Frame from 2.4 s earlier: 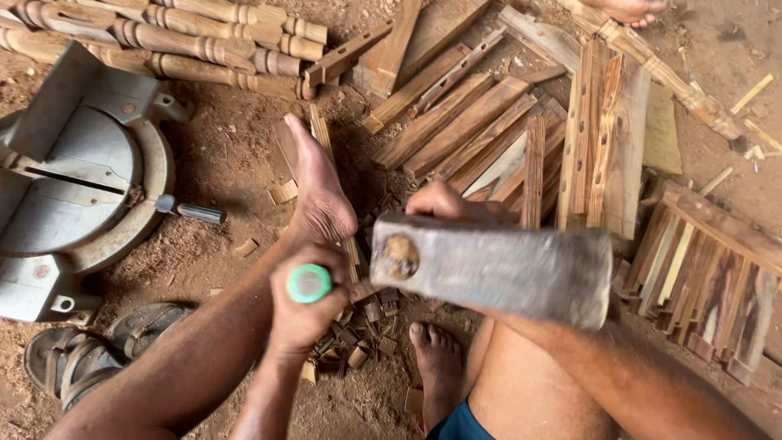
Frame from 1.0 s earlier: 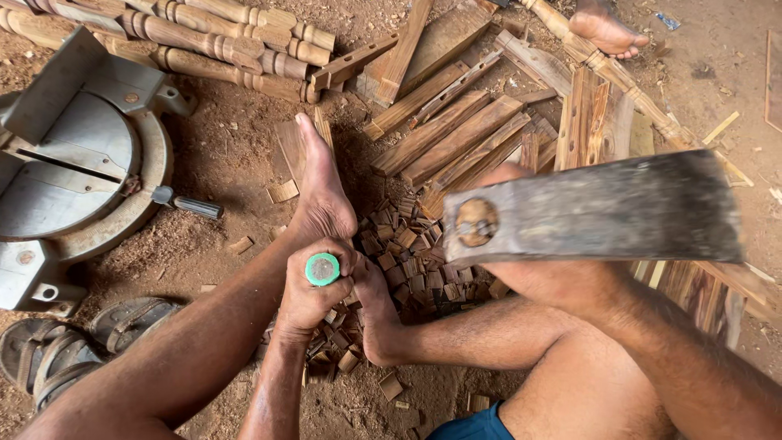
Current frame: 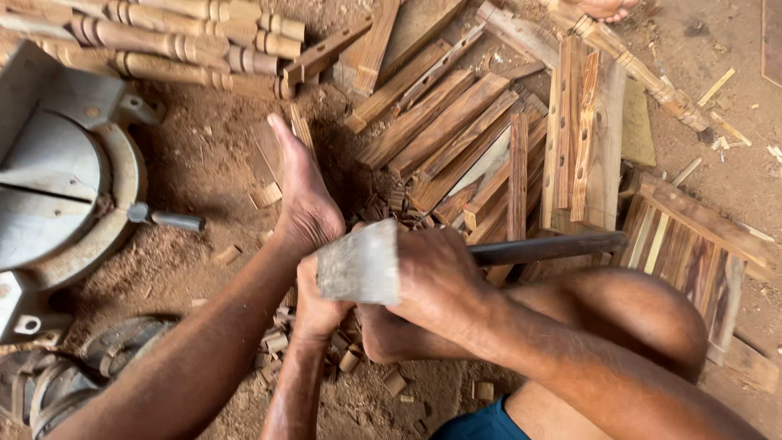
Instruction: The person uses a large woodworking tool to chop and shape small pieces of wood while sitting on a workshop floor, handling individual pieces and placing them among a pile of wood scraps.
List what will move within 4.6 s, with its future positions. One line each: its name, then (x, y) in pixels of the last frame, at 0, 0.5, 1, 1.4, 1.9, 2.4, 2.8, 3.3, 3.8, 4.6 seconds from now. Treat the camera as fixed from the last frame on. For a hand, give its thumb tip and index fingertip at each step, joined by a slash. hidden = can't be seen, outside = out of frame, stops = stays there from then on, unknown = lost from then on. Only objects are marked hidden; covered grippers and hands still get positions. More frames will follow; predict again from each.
steel adze with dark handle: (364, 264) (413, 266) (357, 254) (410, 249) (501, 208) (471, 237) (367, 281) (413, 277) (741, 302) outside
green-handled chisel: hidden hidden hidden (322, 270) (275, 303) (311, 287) (328, 279) (268, 288) (362, 259) (717, 147)
left hand: (267, 115)/(291, 138) (271, 97)/(278, 116) (368, 271)/(365, 249) (348, 284)/(345, 261) (314, 299)/(301, 289) (341, 294)/(335, 283) (367, 280)/(358, 274) (295, 289)/(282, 275) (432, 259)/(404, 238) (429, 185)/(393, 138)
right hand: (369, 271)/(374, 259) (369, 263)/(370, 252) (382, 254)/(385, 258) (389, 259)/(383, 241) (413, 258)/(418, 235) (402, 262)/(403, 235) (384, 277)/(373, 267) (398, 263)/(395, 254) (572, 222)/(629, 186) (657, 202)/(716, 164)

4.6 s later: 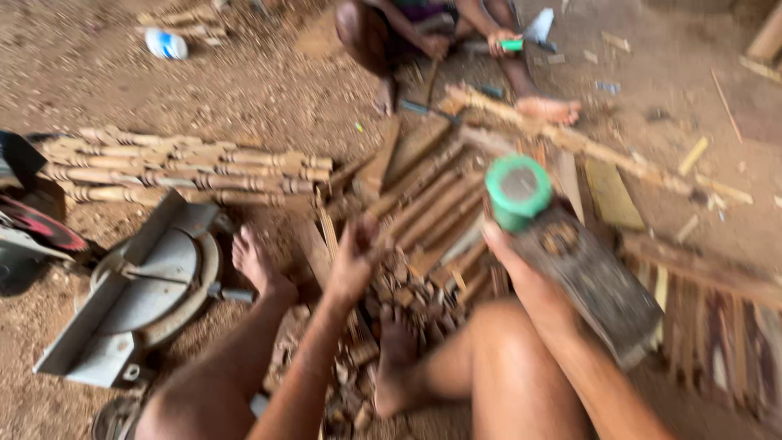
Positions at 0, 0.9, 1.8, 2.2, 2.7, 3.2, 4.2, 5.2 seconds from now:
steel adze with dark handle: (593, 281) (509, 232) (498, 238) (517, 239) (533, 280) (508, 246) (465, 219) (468, 204)
green-handled chisel: (516, 196) (482, 194) (475, 203) (467, 190) (461, 207) (437, 188) (325, 263) (350, 295)
wooden rail with tenoned ends: (334, 244) (303, 271) (317, 264) (321, 277) (317, 279) (312, 299) (296, 240) (296, 240)
left hand: (392, 246)/(376, 220) (301, 289)/(319, 284) (342, 302)/(309, 287) (322, 300)/(302, 298) (348, 329)/(325, 328) (338, 276)/(303, 247) (350, 266)/(332, 251) (361, 311)/(360, 297)
right hand: (493, 231)/(522, 206) (443, 217)/(457, 198) (441, 229)/(451, 213) (439, 225)/(448, 208) (417, 235)/(430, 215) (395, 253)/(410, 230) (398, 241)/(413, 243) (413, 233)/(426, 223)

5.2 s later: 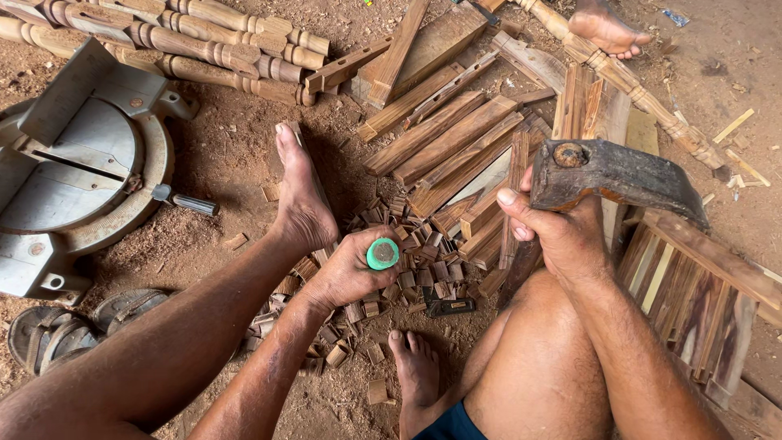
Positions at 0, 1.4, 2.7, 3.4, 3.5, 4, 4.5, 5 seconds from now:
steel adze with dark handle: (615, 174) (640, 149) (534, 170) (546, 166) (545, 166) (551, 219) (395, 242) (388, 266)
green-handled chisel: (382, 254) (372, 248) (365, 253) (385, 253) (383, 253) (377, 253) (354, 261) (346, 274)
left hand: (395, 276)/(397, 258) (383, 273)/(386, 255) (388, 273)/(389, 253) (394, 273)/(402, 252) (394, 275)/(400, 254) (396, 275)/(395, 259) (382, 283)/(389, 258) (375, 293)/(385, 260)
right hand: (506, 198)/(528, 185) (494, 194)/(522, 172) (445, 212)/(460, 203) (453, 206)/(469, 195) (453, 207)/(468, 195) (428, 227)/(436, 216) (409, 254)/(415, 245) (405, 251)/(408, 241)

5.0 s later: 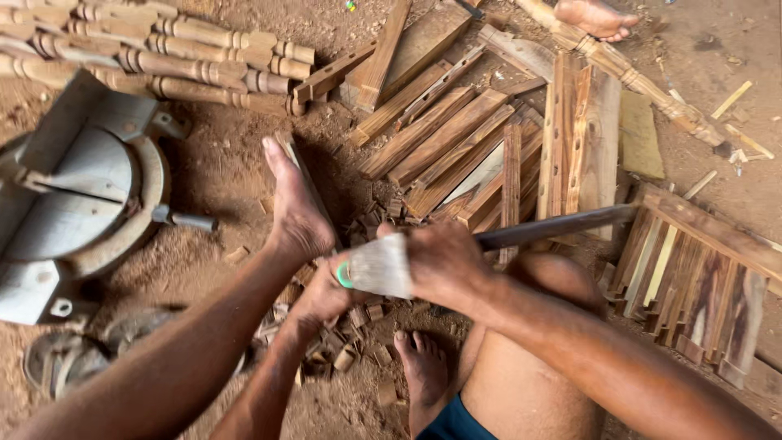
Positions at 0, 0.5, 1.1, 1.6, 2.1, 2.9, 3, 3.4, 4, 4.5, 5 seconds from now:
steel adze with dark handle: (381, 265) (467, 192) (483, 181) (484, 184) (479, 187) (417, 245) (412, 245) (412, 246) (382, 248) (465, 195) (506, 174)
green-handled chisel: (343, 275) (358, 242) (379, 249) (378, 251) (375, 247) (355, 256) (353, 259) (349, 266) (351, 268) (341, 230) (369, 248)
left hand: (373, 293)/(381, 260) (377, 262)/(375, 245) (388, 267)/(395, 246) (388, 270)/(396, 248) (386, 269)/(391, 246) (386, 277)/(390, 245) (385, 280)/(388, 248) (378, 287)/(385, 247) (380, 288)/(390, 260) (379, 238)/(362, 228) (400, 265)/(387, 253)
right hand: (398, 249)/(399, 239) (407, 232)/(410, 211) (413, 223)/(417, 197) (414, 227)/(417, 202) (414, 233)/(416, 208) (397, 254)/(394, 220) (395, 251)/(391, 231) (397, 250)/(394, 231) (399, 256)/(400, 253) (405, 236)/(409, 216) (419, 219)/(429, 206)

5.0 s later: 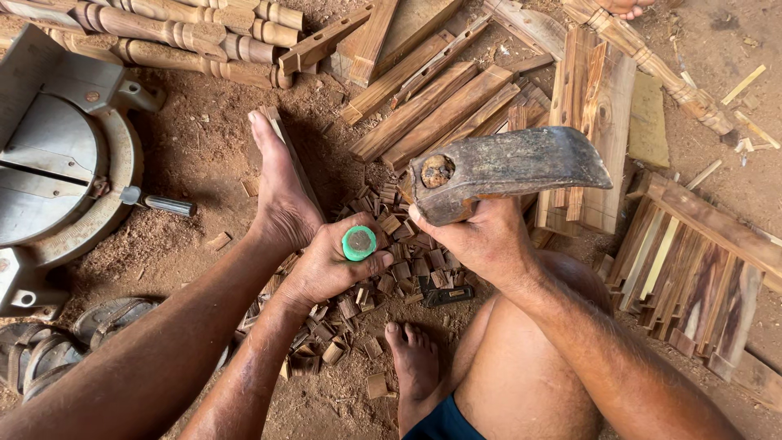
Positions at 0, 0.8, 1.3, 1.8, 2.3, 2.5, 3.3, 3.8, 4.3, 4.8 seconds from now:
steel adze with dark handle: (511, 166) (428, 227) (467, 222) (478, 198) (474, 205) (468, 206) (406, 223) (398, 253) (375, 245) (470, 232)
green-handled chisel: (358, 242) (348, 251) (361, 240) (359, 232) (354, 220) (352, 218) (341, 238) (336, 239) (334, 247) (336, 222)
left hand: (391, 260)/(378, 247) (378, 271)/(382, 247) (392, 268)/(397, 236) (387, 253)/(380, 237) (379, 243)/(372, 228) (377, 242)/(369, 228) (376, 262)/(386, 230) (379, 269)/(371, 250) (378, 268)/(383, 238) (380, 237)/(360, 225)
right hand: (414, 214)/(425, 200) (402, 237)/(396, 220) (404, 225)/(414, 222) (414, 226)/(417, 212) (414, 228)/(414, 203) (408, 228)/(407, 210) (382, 239)/(380, 221) (370, 262)/(379, 259) (389, 257)/(373, 231) (388, 224)/(398, 202)

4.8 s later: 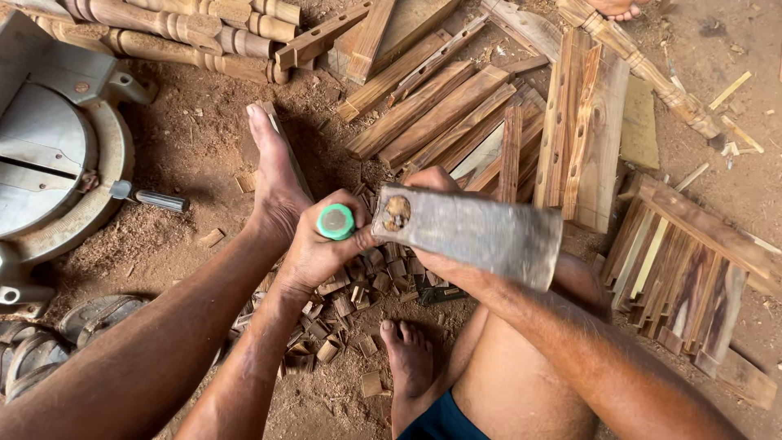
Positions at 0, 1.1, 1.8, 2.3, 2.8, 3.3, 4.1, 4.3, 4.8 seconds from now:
steel adze with dark handle: (470, 232) (414, 250) (429, 198) (439, 186) (356, 261) (455, 188) (480, 205) (482, 195) (530, 143)
green-handled chisel: (336, 221) hidden (334, 225) (350, 241) (348, 232) (346, 222) (295, 245) (291, 251) (306, 240)
left hand: (380, 236)/(360, 224) (374, 278)/(380, 261) (380, 233)/(367, 217) (387, 256)/(372, 247) (359, 287)/(366, 273) (390, 233)/(369, 223) (331, 243)/(310, 242) (332, 251)/(310, 250) (323, 234)/(295, 230)
right hand: (390, 224)/(399, 202) (369, 247)/(373, 230) (402, 210)/(401, 187) (398, 216)/(395, 201) (367, 258)/(378, 238) (411, 205)/(417, 187) (424, 207)/(430, 192) (426, 205)/(432, 193) (450, 175)/(456, 162)

